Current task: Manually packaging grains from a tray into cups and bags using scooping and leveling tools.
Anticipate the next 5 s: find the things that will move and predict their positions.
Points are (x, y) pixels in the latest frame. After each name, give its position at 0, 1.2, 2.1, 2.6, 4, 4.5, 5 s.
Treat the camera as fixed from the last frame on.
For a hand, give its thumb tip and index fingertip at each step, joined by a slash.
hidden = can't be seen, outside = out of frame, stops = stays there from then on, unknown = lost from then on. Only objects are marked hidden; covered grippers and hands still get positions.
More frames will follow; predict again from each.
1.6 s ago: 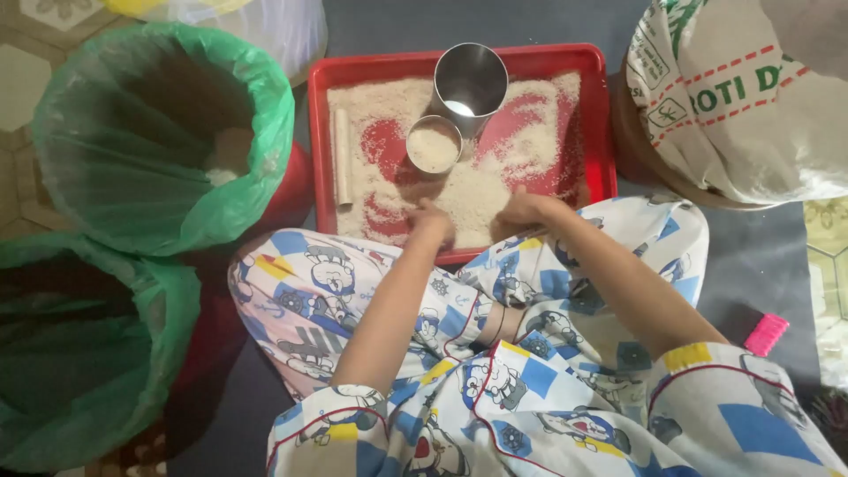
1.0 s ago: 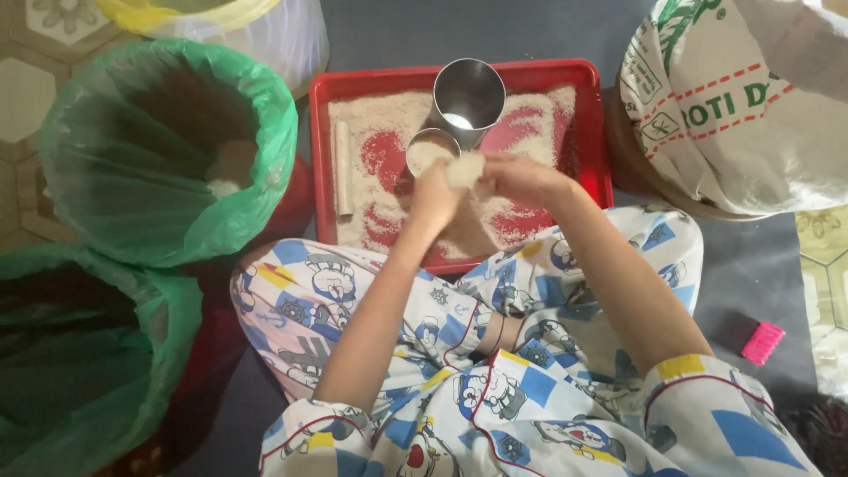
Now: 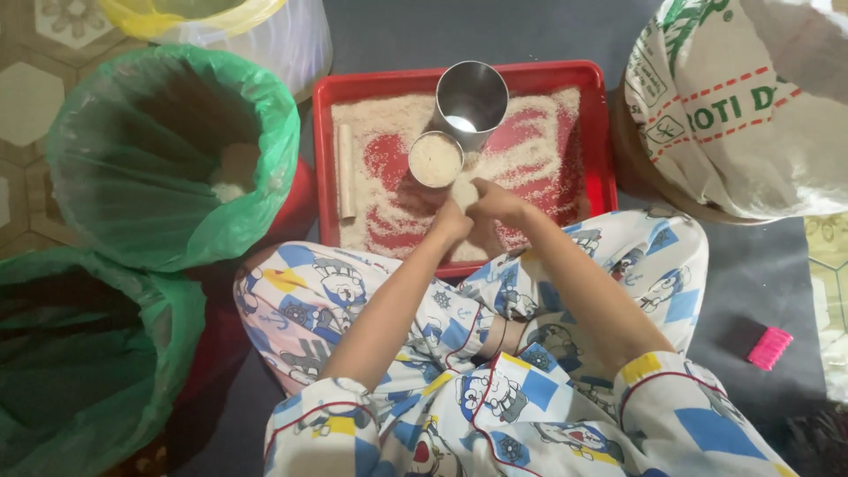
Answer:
tall dark steel cup: (470, 101) (470, 101) (470, 101) (470, 101) (476, 110) (555, 108) (547, 112)
white leveling tube: (346, 171) (346, 171) (346, 171) (346, 171) (346, 171) (353, 162) (385, 167)
left hand: (471, 224)/(462, 212) (458, 242)/(427, 209) (456, 186)/(444, 158) (402, 231)/(389, 199) (412, 168)/(421, 152) (368, 176)/(355, 171) (387, 189)/(375, 179)
right hand: (462, 215)/(463, 190) (451, 218)/(478, 179) (472, 182)/(467, 156) (497, 213)/(509, 179) (492, 156)/(491, 143) (569, 148)/(567, 136) (530, 213)/(527, 198)

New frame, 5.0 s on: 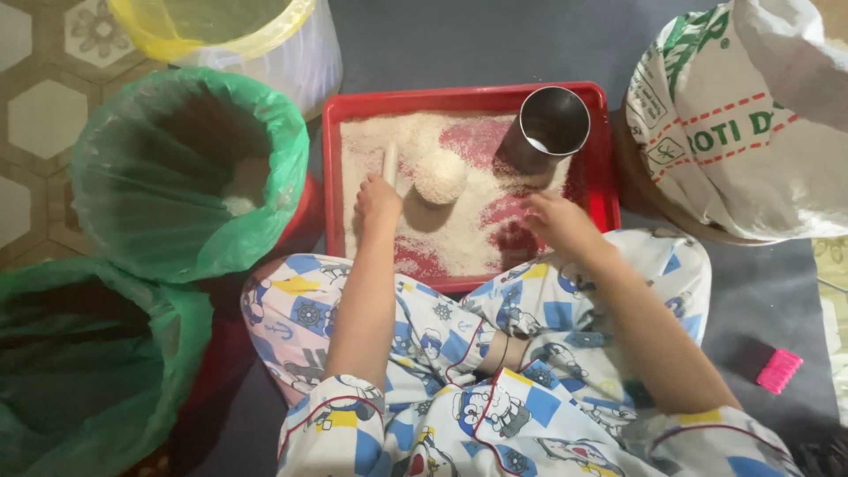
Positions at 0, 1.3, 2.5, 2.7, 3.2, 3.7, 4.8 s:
white leveling tube: (388, 175) (420, 143) (430, 149) (432, 150) (438, 152) (451, 161) (481, 229)
left hand: (389, 196)/(377, 187) (414, 158)/(413, 142) (424, 163)/(423, 148) (427, 165)/(426, 150) (433, 168)/(433, 154) (445, 176)/(446, 163) (422, 163)/(428, 147)
right hand: (527, 224)/(524, 209) (510, 233)/(505, 228) stops

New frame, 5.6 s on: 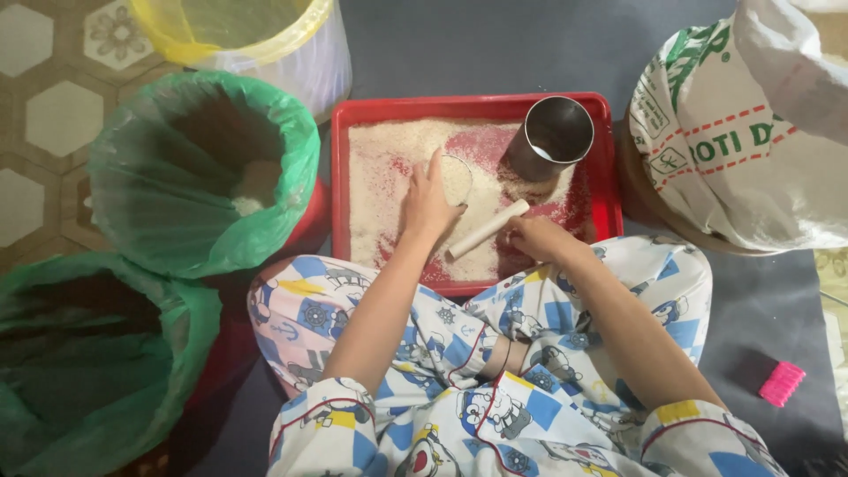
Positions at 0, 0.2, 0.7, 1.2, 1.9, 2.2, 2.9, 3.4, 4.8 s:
short steel measuring cup: (450, 180) (450, 178) (428, 140) (315, 115) (284, 128) (284, 128) (280, 129) (284, 129) (296, 132)
left hand: (464, 208)/(437, 148) (470, 205)/(438, 144) (463, 161)/(386, 104) (360, 127)/(254, 92) (284, 110)/(255, 111) (281, 112)/(245, 117) (263, 105)/(231, 124) (271, 111)/(234, 125) (279, 119)/(249, 131)
right hand: (514, 243)/(507, 233) (516, 244)/(510, 235) (516, 246)/(509, 237) (523, 249)/(516, 243) (525, 250)/(521, 242) stops

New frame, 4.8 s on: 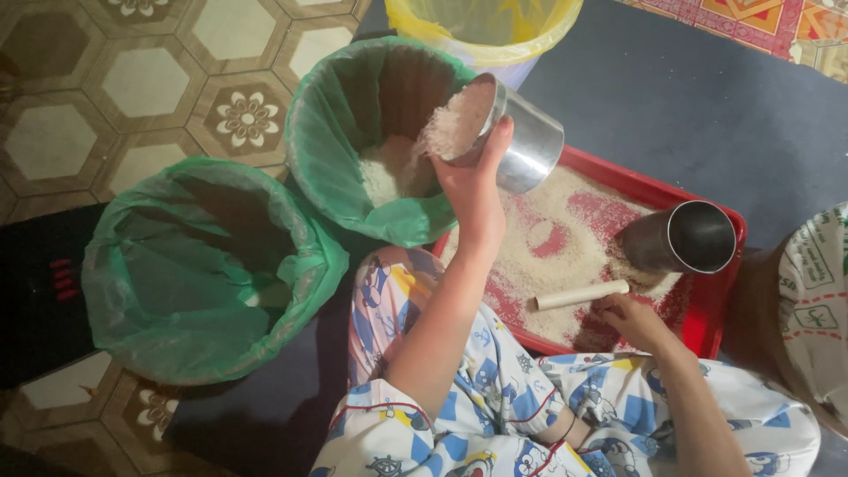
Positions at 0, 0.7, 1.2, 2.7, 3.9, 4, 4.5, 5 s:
left hand: (513, 121)/(455, 114) (506, 115)/(441, 111) (503, 111)/(435, 110) (494, 118)/(442, 107) (496, 118)/(436, 114) (494, 115)/(437, 113) (488, 110)/(433, 108) (488, 119)/(446, 106)

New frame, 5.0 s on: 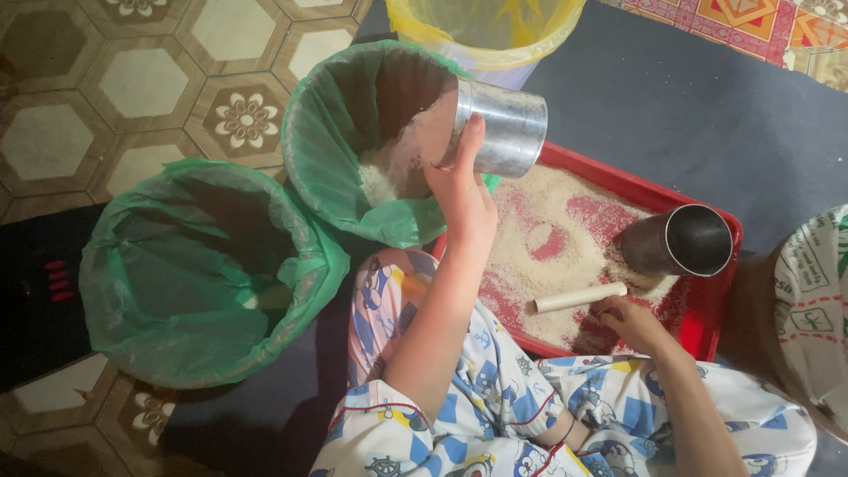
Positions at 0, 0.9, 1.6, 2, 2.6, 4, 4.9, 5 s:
left hand: (488, 119)/(446, 106) (477, 131)/(452, 100) (477, 103)/(425, 101) (477, 118)/(435, 114) (483, 114)/(443, 100) (467, 115)/(436, 107) stops

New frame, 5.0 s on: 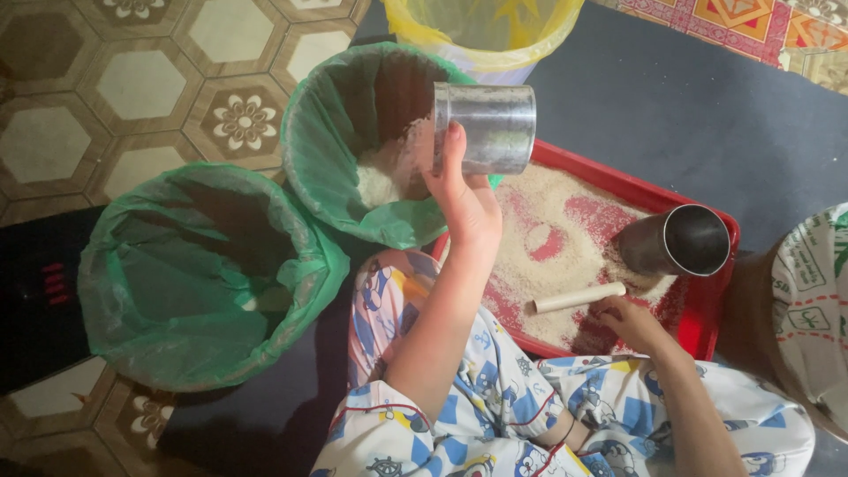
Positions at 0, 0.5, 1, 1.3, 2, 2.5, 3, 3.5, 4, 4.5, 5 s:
short steel measuring cup: (484, 129) (480, 128) (471, 125) (445, 119) (430, 118) (434, 119) (443, 122) (440, 121) (431, 116) stops
left hand: (459, 114)/(430, 109) (451, 121)/(419, 122) (441, 117)/(411, 121) (412, 115)/(389, 119) (396, 111)/(377, 122) (398, 106)/(379, 120) (412, 112)/(393, 122) (407, 117)/(388, 124) (397, 112)/(376, 121) (395, 107)/(383, 115) (394, 108)/(378, 121)

